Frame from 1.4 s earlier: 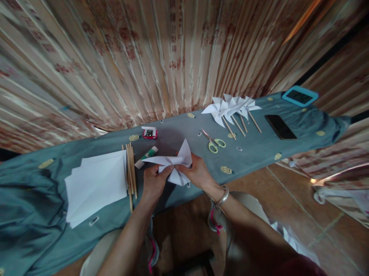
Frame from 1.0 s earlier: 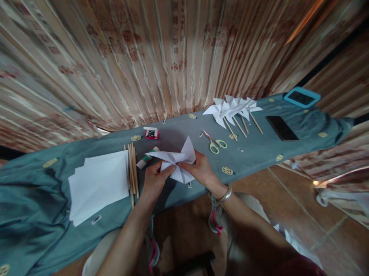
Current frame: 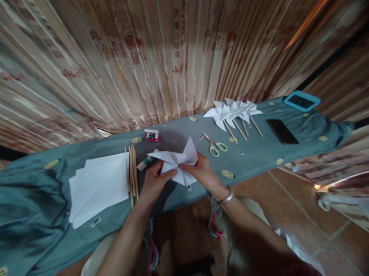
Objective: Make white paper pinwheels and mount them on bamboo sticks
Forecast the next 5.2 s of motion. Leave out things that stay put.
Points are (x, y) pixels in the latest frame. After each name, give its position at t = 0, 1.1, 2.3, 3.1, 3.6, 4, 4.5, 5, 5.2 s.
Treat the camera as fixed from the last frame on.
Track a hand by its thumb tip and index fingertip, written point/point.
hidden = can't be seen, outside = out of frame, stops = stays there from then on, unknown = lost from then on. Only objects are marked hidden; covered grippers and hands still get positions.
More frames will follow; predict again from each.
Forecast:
white paper pinwheel: (178, 165) (177, 168) (183, 170) (187, 175) (184, 197) (185, 201) (185, 213) (186, 217) (185, 220)
bamboo stick: (127, 169) (127, 169) (125, 174) (130, 163) (165, 170) (168, 170) (174, 184) (174, 189) (172, 192)
left hand: (178, 171)/(174, 166) (177, 172)/(175, 170) (131, 171)/(134, 164) (135, 166)/(136, 160) (171, 172)/(170, 169) (174, 163)/(177, 159) (179, 173)/(183, 185) (181, 177)/(184, 187) (181, 180)/(185, 179)
right hand: (179, 166)/(181, 157) (178, 168)/(179, 156) (185, 170)/(184, 170) (190, 175)/(187, 173) (188, 190)/(185, 191) (189, 192)/(186, 194) (192, 201)/(188, 202) (194, 202)/(191, 207) (193, 204)/(191, 208)

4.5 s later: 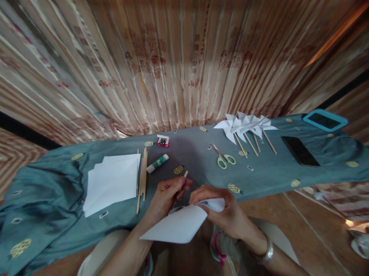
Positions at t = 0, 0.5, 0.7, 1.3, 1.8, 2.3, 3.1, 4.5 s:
white paper pinwheel: (187, 219) (187, 222) (186, 224) (185, 230) (185, 230) (186, 230) (183, 230) (190, 223)
bamboo stick: (179, 189) (176, 193) (173, 195) (175, 195) (175, 198) (177, 197) (173, 198) (176, 202)
left hand: (185, 179)/(188, 191) (186, 183)/(188, 193) (186, 185)/(190, 185) (189, 190)/(192, 184) (189, 189)/(192, 194) (190, 189)/(193, 191) (188, 189)/(190, 192) (193, 199)/(198, 197)
right hand: (194, 207)/(191, 208) (196, 208)/(193, 213) (195, 211)/(193, 214) (195, 214)/(192, 216) (196, 213)/(192, 218) (196, 213)/(192, 217) (193, 214)/(190, 217) (204, 215)/(196, 204)

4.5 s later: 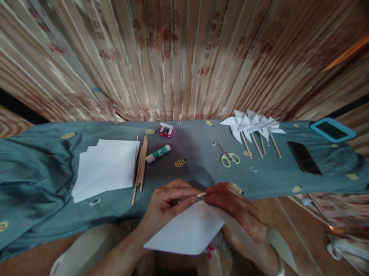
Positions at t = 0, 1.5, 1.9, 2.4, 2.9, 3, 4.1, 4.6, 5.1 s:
white paper pinwheel: (197, 225) (197, 229) (197, 227) (196, 225) (196, 225) (196, 225) (192, 182) (190, 182) (188, 182)
left hand: (200, 197)/(206, 195) (196, 198)/(203, 196) (195, 198)/(202, 196) (194, 196)/(201, 196) (195, 196)/(201, 196) (195, 196)/(202, 196) (189, 181)/(191, 180) (192, 183)/(190, 187) (189, 186)/(188, 190)
right hand: (214, 218)/(205, 204) (210, 218)/(202, 206) (210, 214)/(201, 205) (208, 210)/(200, 204) (208, 209)/(201, 203) (209, 209)/(201, 203) (190, 179)/(192, 179) (191, 181)/(192, 184) (189, 184)/(190, 185)

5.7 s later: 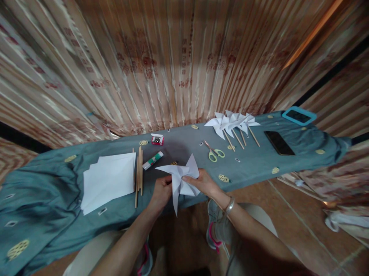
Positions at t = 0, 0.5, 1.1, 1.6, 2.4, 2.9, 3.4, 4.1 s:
left hand: (183, 183)/(183, 185) (185, 185)/(183, 193) (183, 186)/(181, 195) (182, 188)/(181, 197) (177, 182)/(178, 189) (180, 181)/(180, 189) (179, 181)/(181, 191) (180, 182)/(174, 193)
right hand: (181, 178)/(183, 180) (183, 177)/(184, 178) (183, 181)/(189, 184) (184, 181)/(192, 186) (178, 174)/(182, 179) stops

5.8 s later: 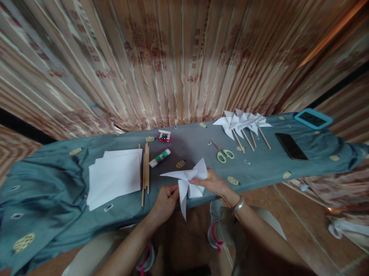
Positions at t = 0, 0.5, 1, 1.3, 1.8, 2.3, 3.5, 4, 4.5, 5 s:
white paper pinwheel: (188, 181) (187, 178) (188, 172) (190, 170) (191, 168) (197, 162) (187, 134) (179, 131) (185, 126) (200, 138)
bamboo stick: hidden hidden hidden hidden hidden hidden (180, 168) (179, 163) (182, 160) (189, 170)
left hand: (188, 188)/(181, 201) (187, 187)/(186, 199) (183, 184)/(188, 191) (185, 183)/(190, 189) (184, 183)/(191, 188) (189, 179)/(192, 180) (183, 162)/(182, 157) (181, 158)/(178, 154) (184, 167)/(181, 162) (191, 178)/(189, 172)
right hand: (189, 182)/(190, 182) (187, 179)/(189, 180) (189, 173)/(191, 176) (192, 170)/(193, 173) (192, 170)/(193, 172) (199, 164)/(198, 162) (198, 155)/(193, 158) (176, 189)/(176, 192) (189, 173)/(187, 181) (228, 148)/(232, 126)

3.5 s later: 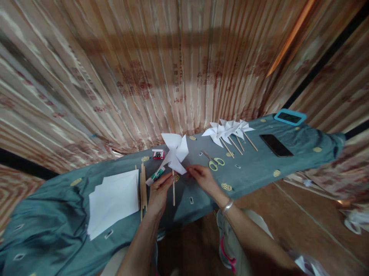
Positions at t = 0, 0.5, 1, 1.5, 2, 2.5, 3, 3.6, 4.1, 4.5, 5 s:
white paper pinwheel: (175, 151) (168, 149) (173, 144) (188, 152) (184, 149) (182, 150) (180, 149) (181, 151) (184, 153) (188, 156) (184, 155)
bamboo stick: (174, 183) (171, 178) (174, 175) (182, 184) (181, 182) (180, 183) (180, 180) (180, 180) (180, 181) stops
left hand: (175, 177)/(174, 172) (172, 174)/(170, 170) (177, 182)/(174, 177) (184, 191)/(183, 186) (183, 188)/(182, 183) (181, 189)/(180, 184) (181, 187)/(180, 182) (181, 187)/(180, 183) (181, 189)/(181, 185) (181, 192)/(183, 190) (179, 191)/(179, 188)
right hand: (188, 168)/(185, 172) (170, 204)/(173, 207) (181, 187)/(182, 194) (214, 158)/(212, 138) (199, 178)/(186, 170) (212, 162)/(203, 157) (191, 183)/(180, 179) (200, 176)/(190, 165) (212, 162)/(209, 146) (208, 172)/(195, 159) (209, 174)/(199, 171)

